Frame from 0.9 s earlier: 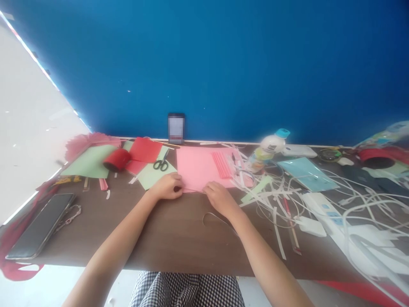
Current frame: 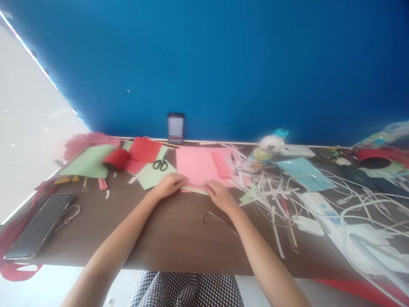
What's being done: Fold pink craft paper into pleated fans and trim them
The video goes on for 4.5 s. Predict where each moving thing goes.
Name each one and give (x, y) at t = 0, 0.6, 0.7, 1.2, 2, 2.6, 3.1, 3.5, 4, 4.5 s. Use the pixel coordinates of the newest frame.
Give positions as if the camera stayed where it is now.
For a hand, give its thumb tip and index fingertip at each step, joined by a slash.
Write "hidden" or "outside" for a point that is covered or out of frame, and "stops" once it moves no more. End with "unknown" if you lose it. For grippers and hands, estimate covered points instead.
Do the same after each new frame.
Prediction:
left hand: (184, 182)/(188, 181) (187, 182)/(188, 181) (187, 182)/(188, 181) (186, 183)/(190, 174) (189, 183)/(191, 182) (185, 184)/(188, 185) (181, 188)/(186, 190) (186, 189)/(187, 190) (186, 188)/(187, 189) (185, 180)/(186, 180)
right hand: (206, 187)/(202, 187) (205, 186)/(201, 183) (205, 186)/(201, 183) (206, 186)/(203, 182) (208, 186)/(205, 186) (209, 186)/(205, 188) (211, 191)/(206, 194) (207, 191)/(206, 194) (203, 194)/(205, 192) (205, 188)/(204, 181)

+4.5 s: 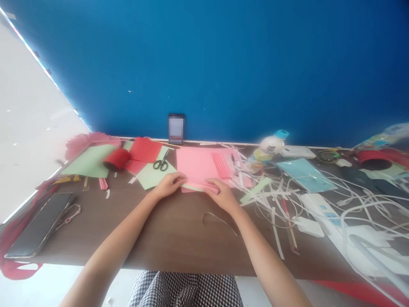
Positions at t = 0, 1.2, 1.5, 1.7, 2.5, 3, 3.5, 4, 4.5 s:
left hand: (185, 180)/(186, 181) (188, 186)/(188, 177) (185, 181)/(187, 177) (186, 182)/(188, 178) (191, 185)/(197, 179) (193, 189)/(199, 181) (195, 188)/(200, 182) (194, 185)/(200, 182) (192, 184)/(199, 181)
right hand: (205, 188)/(204, 181) (210, 185)/(206, 184) (211, 186)/(207, 180) (214, 184)/(207, 179) (199, 189)/(192, 185) stops

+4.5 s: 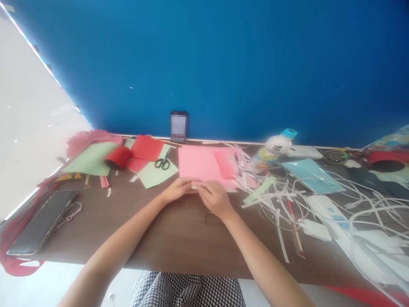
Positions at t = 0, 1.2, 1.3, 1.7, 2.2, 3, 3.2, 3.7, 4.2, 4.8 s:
pink and green pleated paper: (206, 186) (210, 187) (210, 187) (205, 184) (203, 186) (206, 175) (205, 176) (205, 177) (205, 176) (203, 179)
left hand: (195, 184)/(202, 181) (195, 180)/(201, 180) (195, 180)/(199, 179) (195, 183)/(200, 180) (199, 189)/(203, 183) (189, 177)/(192, 173) (190, 178)/(192, 176) (191, 178)/(193, 177) (192, 177)/(192, 172) (188, 176)/(190, 173)
right hand: (202, 189)/(194, 185) (204, 187)/(199, 188) (204, 188)/(198, 189) (204, 189)/(195, 187) (203, 187)/(199, 187) (219, 177)/(219, 173) (219, 177)/(217, 177) (220, 177)/(219, 178) (220, 177)/(223, 179) (218, 180)/(217, 178)

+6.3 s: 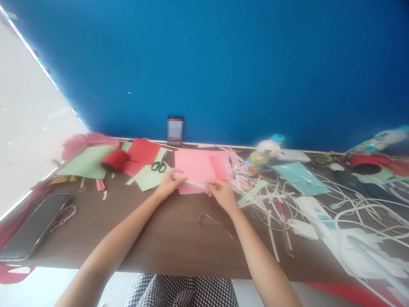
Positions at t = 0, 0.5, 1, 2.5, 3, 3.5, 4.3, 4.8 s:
pink and green pleated paper: (193, 182) (191, 183) (195, 191) (199, 185) (201, 185) (198, 190) (196, 196) (200, 188)
left hand: (187, 178)/(183, 173) (188, 176)/(189, 176) (185, 173)/(189, 176) (193, 185)/(196, 185) (197, 186)/(200, 186) (199, 185)/(201, 196) (201, 193)/(204, 195) (194, 188)/(197, 187)
right hand: (206, 184)/(206, 185) (199, 189)/(198, 188) (195, 190)/(196, 196) (208, 182)/(214, 176) (211, 181)/(216, 180) (211, 181)/(217, 178) (210, 181)/(210, 183) (217, 178)/(216, 179)

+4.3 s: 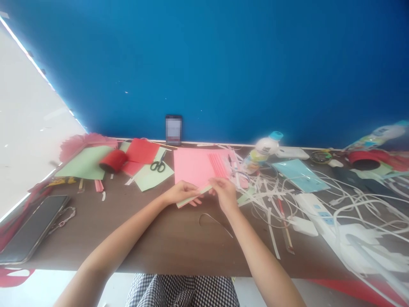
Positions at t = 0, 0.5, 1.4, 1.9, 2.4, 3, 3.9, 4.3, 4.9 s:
pink and green pleated paper: (196, 195) (199, 187) (190, 179) (189, 178) (186, 178) (192, 177) (201, 180) (198, 176) (198, 176)
left hand: (200, 192)/(203, 194) (193, 187)/(196, 186) (181, 170)/(184, 170) (183, 172)/(184, 170) (173, 166)/(175, 167) (169, 165)/(172, 161) (176, 178)/(183, 177) (192, 175)/(186, 179) (168, 171)/(168, 169)
right hand: (209, 179)/(209, 182) (216, 176)/(215, 178) (199, 191)/(193, 191) (199, 186)/(199, 184) (204, 185)/(203, 179) (208, 183)/(206, 185) (205, 189)/(201, 187) (224, 170)/(228, 168) (226, 184)/(222, 183)

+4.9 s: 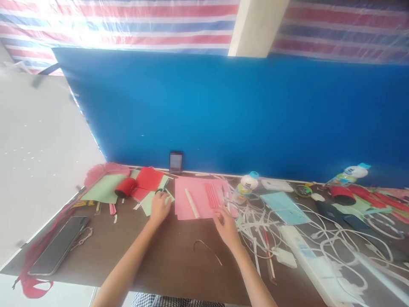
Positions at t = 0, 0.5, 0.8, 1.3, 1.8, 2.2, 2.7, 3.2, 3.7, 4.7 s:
thin white paper strip: hidden hidden hidden hidden hidden (242, 204) (245, 208) (252, 213) (265, 211) (237, 229)
left hand: (170, 199)/(170, 196) (133, 197)/(134, 193) (174, 207)/(177, 198) (188, 223)/(196, 220) (204, 216)/(209, 213) (240, 210)/(239, 214) (243, 213)/(246, 209) (245, 215)/(246, 215) (249, 222)/(251, 214) (234, 231)/(236, 231)
right hand: (215, 214)/(213, 213) (234, 240)/(232, 238) (278, 250)/(275, 245) (244, 209)/(243, 210) (245, 209)/(240, 198) (255, 210)/(253, 204) (259, 214)/(256, 203) (265, 222)/(255, 210) (286, 225)/(283, 216) (246, 236)/(238, 232)

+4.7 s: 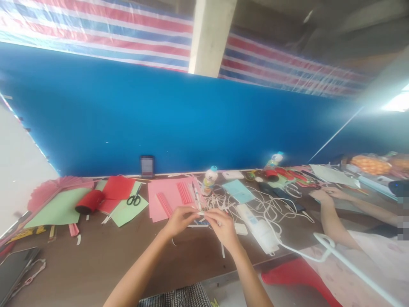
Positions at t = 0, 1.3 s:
right hand: (208, 217)/(202, 216) (210, 215)/(209, 209)

